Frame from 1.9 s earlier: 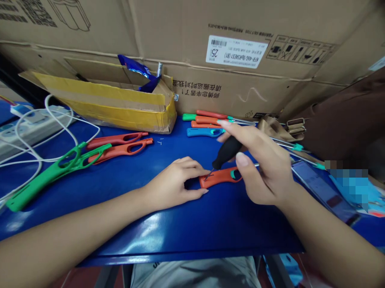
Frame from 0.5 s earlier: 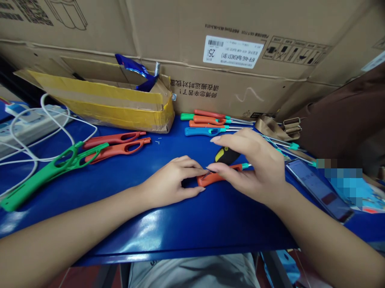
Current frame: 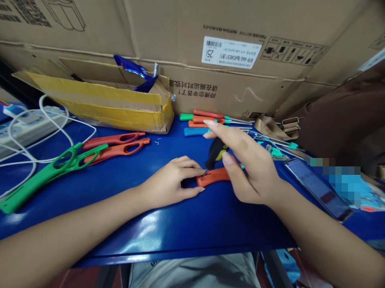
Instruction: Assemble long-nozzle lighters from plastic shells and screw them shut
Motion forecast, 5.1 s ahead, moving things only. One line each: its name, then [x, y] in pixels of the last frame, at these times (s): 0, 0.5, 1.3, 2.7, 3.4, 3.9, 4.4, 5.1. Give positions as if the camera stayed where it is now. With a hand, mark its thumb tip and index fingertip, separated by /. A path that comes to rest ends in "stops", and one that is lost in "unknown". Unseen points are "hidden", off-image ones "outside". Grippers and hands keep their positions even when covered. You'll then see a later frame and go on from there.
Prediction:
black and yellow screwdriver: [215, 154] [216, 154] [217, 160] [216, 153] [214, 153] [214, 153] [213, 157] [213, 165]
orange long-nozzle lighter: [224, 174] [224, 174] [234, 169] [222, 174] [225, 173] [234, 168] [232, 169] [227, 171]
right hand: [219, 160]/[204, 129] [221, 160]/[206, 134] [215, 168]/[204, 143] [218, 160]/[205, 134] [221, 160]/[204, 135] [219, 161]/[203, 138] [212, 169]/[202, 139] [218, 168]/[197, 152]

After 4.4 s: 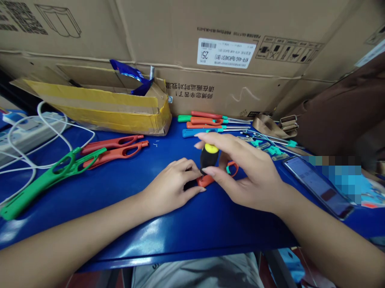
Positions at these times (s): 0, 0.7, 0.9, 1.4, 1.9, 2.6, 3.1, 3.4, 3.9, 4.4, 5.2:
black and yellow screwdriver: [209, 158] [209, 166] [216, 160] [227, 146] [227, 153] stops
orange long-nozzle lighter: [231, 169] [226, 171] [232, 168] [221, 173] [201, 168] [204, 121] [216, 117] [217, 117] [219, 121] [216, 124] [216, 124]
left hand: [205, 187]/[207, 182] [206, 187]/[208, 181] [204, 187]/[206, 180] [204, 190]/[208, 171] [163, 170]/[170, 167] [182, 127]/[183, 125] [201, 119]/[201, 114] [205, 117]/[208, 112] [209, 125]/[210, 119] [205, 129]/[205, 125] [204, 128]/[201, 122]
right hand: [209, 170]/[197, 141] [214, 169]/[192, 154] [215, 168]/[201, 147] [233, 145]/[230, 133] [237, 156]/[230, 154] [230, 158]/[227, 156] [231, 157]/[224, 154] stops

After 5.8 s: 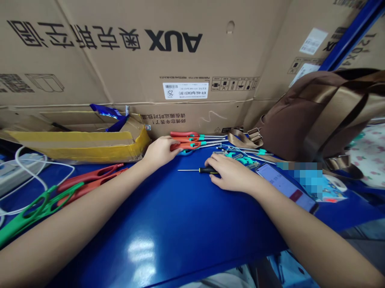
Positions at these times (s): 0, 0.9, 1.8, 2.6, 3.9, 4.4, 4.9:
black and yellow screwdriver: [202, 170] [205, 167] hidden hidden [153, 160] stops
orange plastic shell half: [94, 184] [94, 184] [94, 184] [94, 184] hidden [104, 201] [165, 208]
orange plastic shell half: hidden hidden hidden hidden hidden [106, 203] [167, 210]
metal nozzle tube with wires: hidden hidden hidden [241, 135] [213, 169] [209, 169] [221, 170]
left hand: [180, 149]/[179, 147] [199, 167]/[199, 160] [156, 152]/[158, 149] [160, 158]/[161, 152] unknown
right hand: [212, 175]/[207, 170] [211, 171]/[207, 168] [260, 159]/[256, 156] [245, 142]/[243, 140] [207, 172]/[201, 167] [200, 177]/[194, 173] [195, 207]/[194, 203]

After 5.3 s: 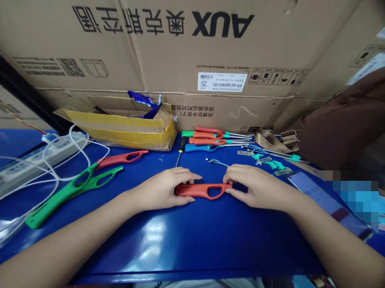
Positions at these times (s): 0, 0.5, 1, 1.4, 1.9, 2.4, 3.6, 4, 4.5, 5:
orange plastic shell half: [202, 190] [205, 187] [201, 198] [203, 197] [201, 195] [200, 193] [195, 190] [195, 190] [194, 188] [193, 187]
orange plastic shell half: [202, 194] [200, 179] [199, 173] stops
metal nozzle tube with wires: [246, 170] [246, 170] [246, 170] [246, 170] [246, 170] [242, 168] [232, 171] [229, 191] [231, 190] [226, 191]
left hand: [193, 199]/[203, 180] [193, 188]/[200, 164] [198, 192]/[202, 188] [196, 193]/[201, 191] [195, 193]/[198, 189] [192, 192]/[196, 189] [190, 196]/[197, 190] [190, 195]/[195, 189] [188, 192]/[200, 177] [190, 191]/[199, 177]
right hand: [228, 189]/[226, 189] [234, 186]/[245, 194] [229, 198]/[246, 200] [266, 160]/[262, 159] [266, 161]/[260, 160] [241, 163]/[237, 160] [229, 172]/[230, 173] [225, 193]/[227, 192] [223, 198]/[219, 190] [222, 189]/[224, 196]

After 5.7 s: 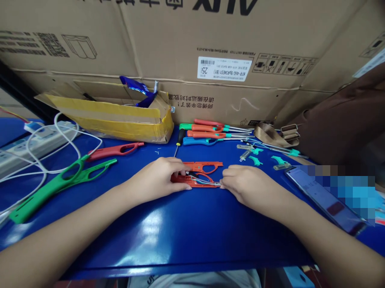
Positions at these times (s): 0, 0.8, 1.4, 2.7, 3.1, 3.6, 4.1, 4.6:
orange plastic shell half: [191, 182] [191, 179] [189, 180] [190, 183] [196, 188] [196, 185] [197, 187] [200, 187]
metal nozzle tube with wires: [221, 185] [223, 182] [223, 181] [223, 182] [226, 185] [230, 186] [234, 187] [239, 188]
teal plastic trigger: [255, 160] [255, 160] [255, 160] [255, 160] [255, 160] [255, 160] [255, 160] [246, 161]
left hand: [189, 187]/[193, 176] [190, 186]/[192, 176] [189, 188]/[195, 173] [190, 178]/[197, 179] [196, 183]/[202, 180] [198, 188]/[204, 178] [200, 191]/[206, 180] [198, 192]/[205, 177]
right hand: [224, 183]/[227, 192] [215, 183]/[213, 184] [218, 185]/[211, 183] [212, 182]/[209, 182] [208, 185]/[201, 183] [212, 182]/[202, 184] [215, 187]/[206, 187] [224, 170]/[221, 172]

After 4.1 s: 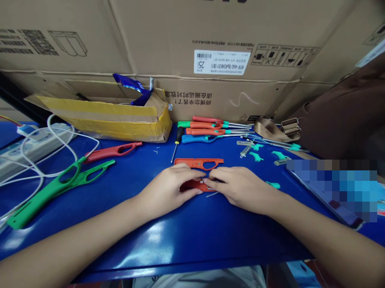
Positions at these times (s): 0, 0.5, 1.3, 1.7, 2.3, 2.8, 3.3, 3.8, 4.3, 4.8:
teal plastic trigger: [256, 156] [247, 157] [229, 160] [208, 178] [205, 175] [211, 180] [207, 183] stops
left hand: [201, 190]/[207, 179] [199, 191]/[206, 175] [201, 181]/[201, 176] [207, 191]/[203, 182] [202, 183]/[202, 187] [198, 183]/[200, 182] [198, 184]/[200, 183] [197, 186]/[202, 185] [197, 187]/[206, 183] [197, 196]/[209, 186]
right hand: [216, 185]/[207, 185] [224, 168]/[222, 170] [228, 156]/[233, 156] [208, 173]/[212, 173] [210, 180]/[207, 180] [222, 180]/[218, 186] [219, 185]/[216, 191] [216, 186]/[214, 193] [215, 187]/[213, 194] [211, 186]/[213, 186]

